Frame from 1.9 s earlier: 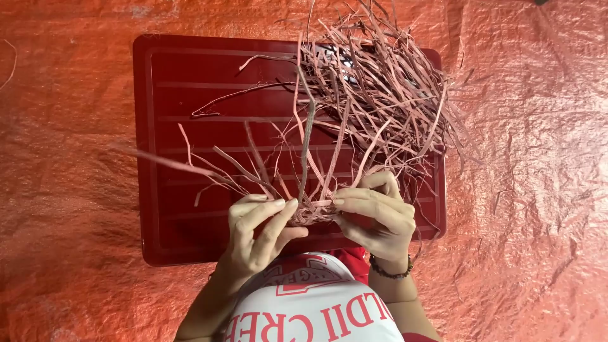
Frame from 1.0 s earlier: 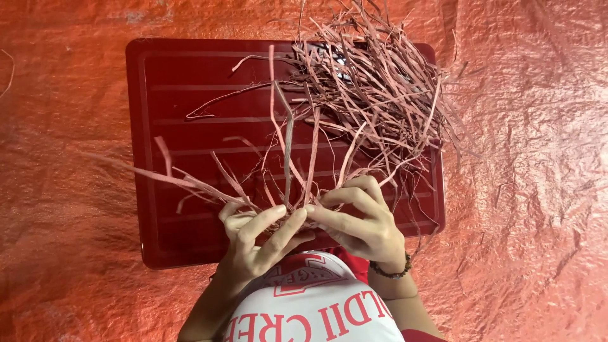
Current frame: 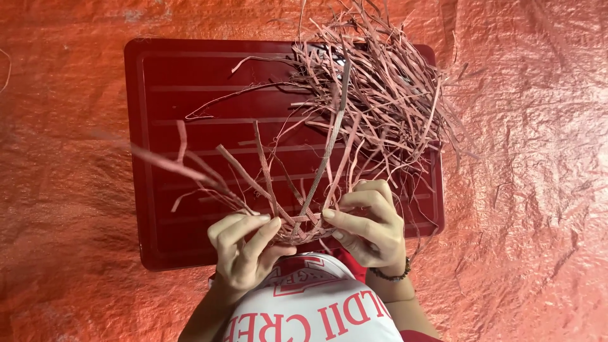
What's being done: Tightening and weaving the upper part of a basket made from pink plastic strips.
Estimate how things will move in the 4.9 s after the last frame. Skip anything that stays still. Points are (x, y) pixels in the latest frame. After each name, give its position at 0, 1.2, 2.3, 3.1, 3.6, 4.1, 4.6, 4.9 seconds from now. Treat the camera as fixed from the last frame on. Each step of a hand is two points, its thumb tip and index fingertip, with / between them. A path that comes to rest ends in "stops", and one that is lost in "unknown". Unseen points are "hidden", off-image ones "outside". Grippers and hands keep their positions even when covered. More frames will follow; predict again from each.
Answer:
partly woven pink strip basket: (299, 226) (279, 211) (286, 208) (299, 214) (279, 208) (295, 218) (291, 216) (293, 207)
left hand: (290, 252)/(275, 221) (276, 229)/(261, 216) (296, 220)/(273, 209) (309, 238)/(321, 240) (282, 213)/(281, 218) (302, 232)/(285, 230) (304, 236)/(289, 229) (298, 226)/(288, 219)
right hand: (338, 230)/(329, 213) (292, 257)/(290, 273) (315, 224)/(311, 218) (347, 232)/(329, 219) (334, 254)/(314, 223) (380, 221)/(371, 205) (373, 201)/(373, 175) (380, 241)/(364, 226)

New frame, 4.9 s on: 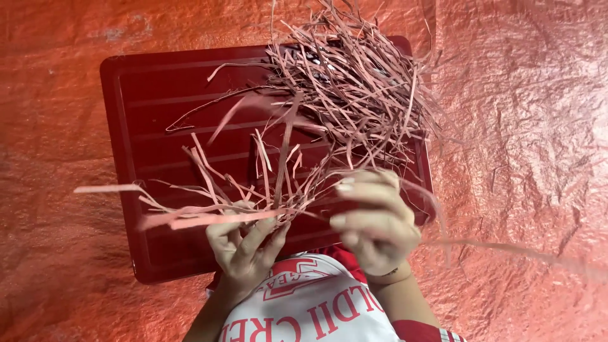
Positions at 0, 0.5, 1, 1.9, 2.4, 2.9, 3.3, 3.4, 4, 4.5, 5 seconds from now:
left hand: (283, 229)/(270, 223) (288, 224)/(270, 209) (289, 225)/(278, 208) (287, 217)/(284, 207) (291, 219)/(276, 209) (261, 217)/(252, 194) (262, 232)/(263, 204) (263, 233)/(263, 205) (265, 222)/(279, 208) (278, 203)/(259, 203) (283, 212)/(284, 208)
right hand: (350, 237)/(336, 224) (331, 269)/(334, 270) (364, 186)/(358, 183) (306, 209)/(307, 193) (296, 204)/(296, 200) (290, 209)/(290, 203) (306, 212)/(303, 210) (303, 212)/(303, 211) (304, 209)/(309, 209) (302, 209)/(305, 206) (293, 219)/(290, 220)

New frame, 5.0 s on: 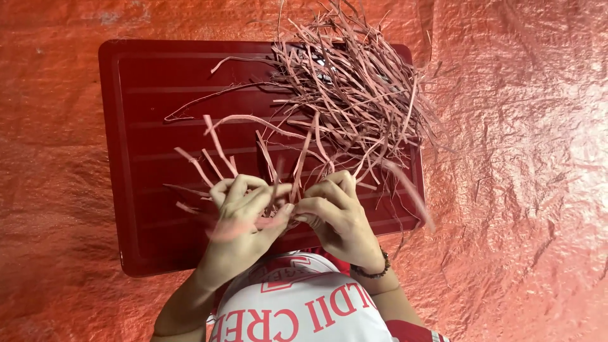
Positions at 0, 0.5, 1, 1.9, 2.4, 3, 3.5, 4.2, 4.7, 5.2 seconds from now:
partly woven pink strip basket: (281, 207) (287, 206) (285, 198) (294, 182) (276, 186) (281, 208) (284, 213) (282, 217) (283, 220) (286, 228)
left hand: (287, 204)/(288, 200) (290, 222)/(302, 218) (285, 211)/(310, 201) (276, 198)/(275, 195) (284, 207)/(242, 186) (293, 234)/(244, 200) (293, 229)/(270, 205) (297, 230)/(282, 208) (290, 240)/(257, 208) (289, 248)/(268, 222)
right hand: (297, 212)/(295, 212) (302, 207)/(301, 206) (298, 200)/(298, 198) (319, 188)/(325, 185) (296, 195)/(292, 167) (304, 214)/(319, 179) (296, 215)/(305, 186) (299, 221)/(302, 202) (305, 229)/(307, 196) (305, 236)/(309, 209)

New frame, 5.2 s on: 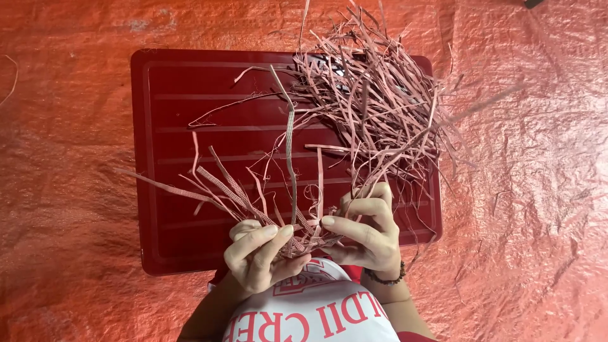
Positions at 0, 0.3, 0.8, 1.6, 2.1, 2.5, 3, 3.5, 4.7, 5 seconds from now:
partly woven pink strip basket: (303, 237) (304, 238) (298, 240) (304, 227) (294, 224) (276, 229) (263, 204) (263, 220) (275, 202) (288, 196)
left hand: (305, 257)/(286, 231) (311, 267)/(290, 226) (313, 259)/(298, 238) (300, 248)/(268, 217) (316, 262)/(263, 223) (266, 253)/(236, 230) (256, 218)/(230, 199) (268, 236)/(233, 220) (276, 232)/(266, 209) (280, 199)/(274, 191)
right hand: (322, 246)/(327, 220) (319, 249)/(325, 225) (320, 246)/(314, 238) (330, 243)/(335, 214) (318, 238)/(320, 214) (272, 288)/(259, 296) (294, 242)/(302, 225) (297, 231)/(301, 215) (300, 206)/(306, 202) (304, 205)/(310, 201)

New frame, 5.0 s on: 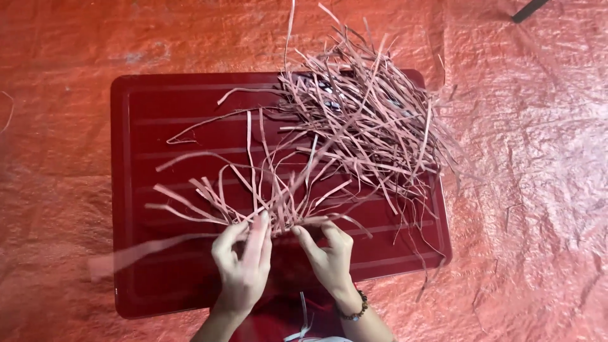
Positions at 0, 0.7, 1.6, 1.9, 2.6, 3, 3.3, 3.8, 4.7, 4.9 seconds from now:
partly woven pink strip basket: (276, 219) (282, 212) (280, 210) (277, 212) (278, 210) (281, 206) (280, 210) (282, 210) stops
left hand: (267, 223)/(259, 214) (265, 217)/(277, 202) (285, 222)/(289, 215) (278, 224)/(286, 219) (291, 247)/(301, 231) (281, 221)/(289, 208) (276, 228)/(299, 222) (292, 225)/(305, 222) (296, 221)/(298, 215) (283, 230)/(277, 212)
right hand: (296, 229)/(302, 223) (292, 231)/(295, 216) (294, 225)/(293, 221) (297, 227)/(290, 225) (296, 226)/(294, 224) (291, 224)/(286, 221) (290, 230)/(286, 225) (293, 230)/(293, 233) (299, 219)/(293, 218) (298, 224)/(294, 222)

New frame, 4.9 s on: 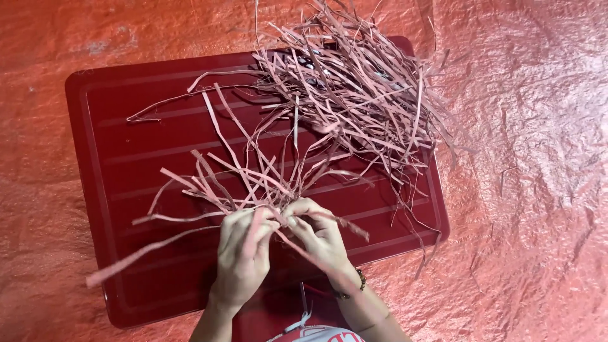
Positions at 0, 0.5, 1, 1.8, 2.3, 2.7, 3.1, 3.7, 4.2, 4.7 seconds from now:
partly woven pink strip basket: (275, 206) (268, 209) (260, 212) (264, 215) (263, 211) (271, 236) (276, 218) (274, 219) (276, 222) (280, 226)
left hand: (274, 227)/(264, 210) (266, 220)/(264, 206) (260, 226)/(269, 208) (270, 235)/(276, 229) (271, 225)/(264, 221) (257, 253)/(251, 249) (274, 217)/(272, 212) (268, 220)/(262, 217) (276, 229)/(252, 220) (285, 240)/(278, 236)
right hand: (289, 218)/(285, 216) (277, 226)/(273, 225) (272, 241)/(264, 234) (278, 224)/(267, 224) (274, 226)/(279, 212) (307, 240)/(309, 234) (295, 215)/(300, 214) (291, 221)/(298, 225) (295, 224)/(300, 229) (302, 227)/(307, 233)

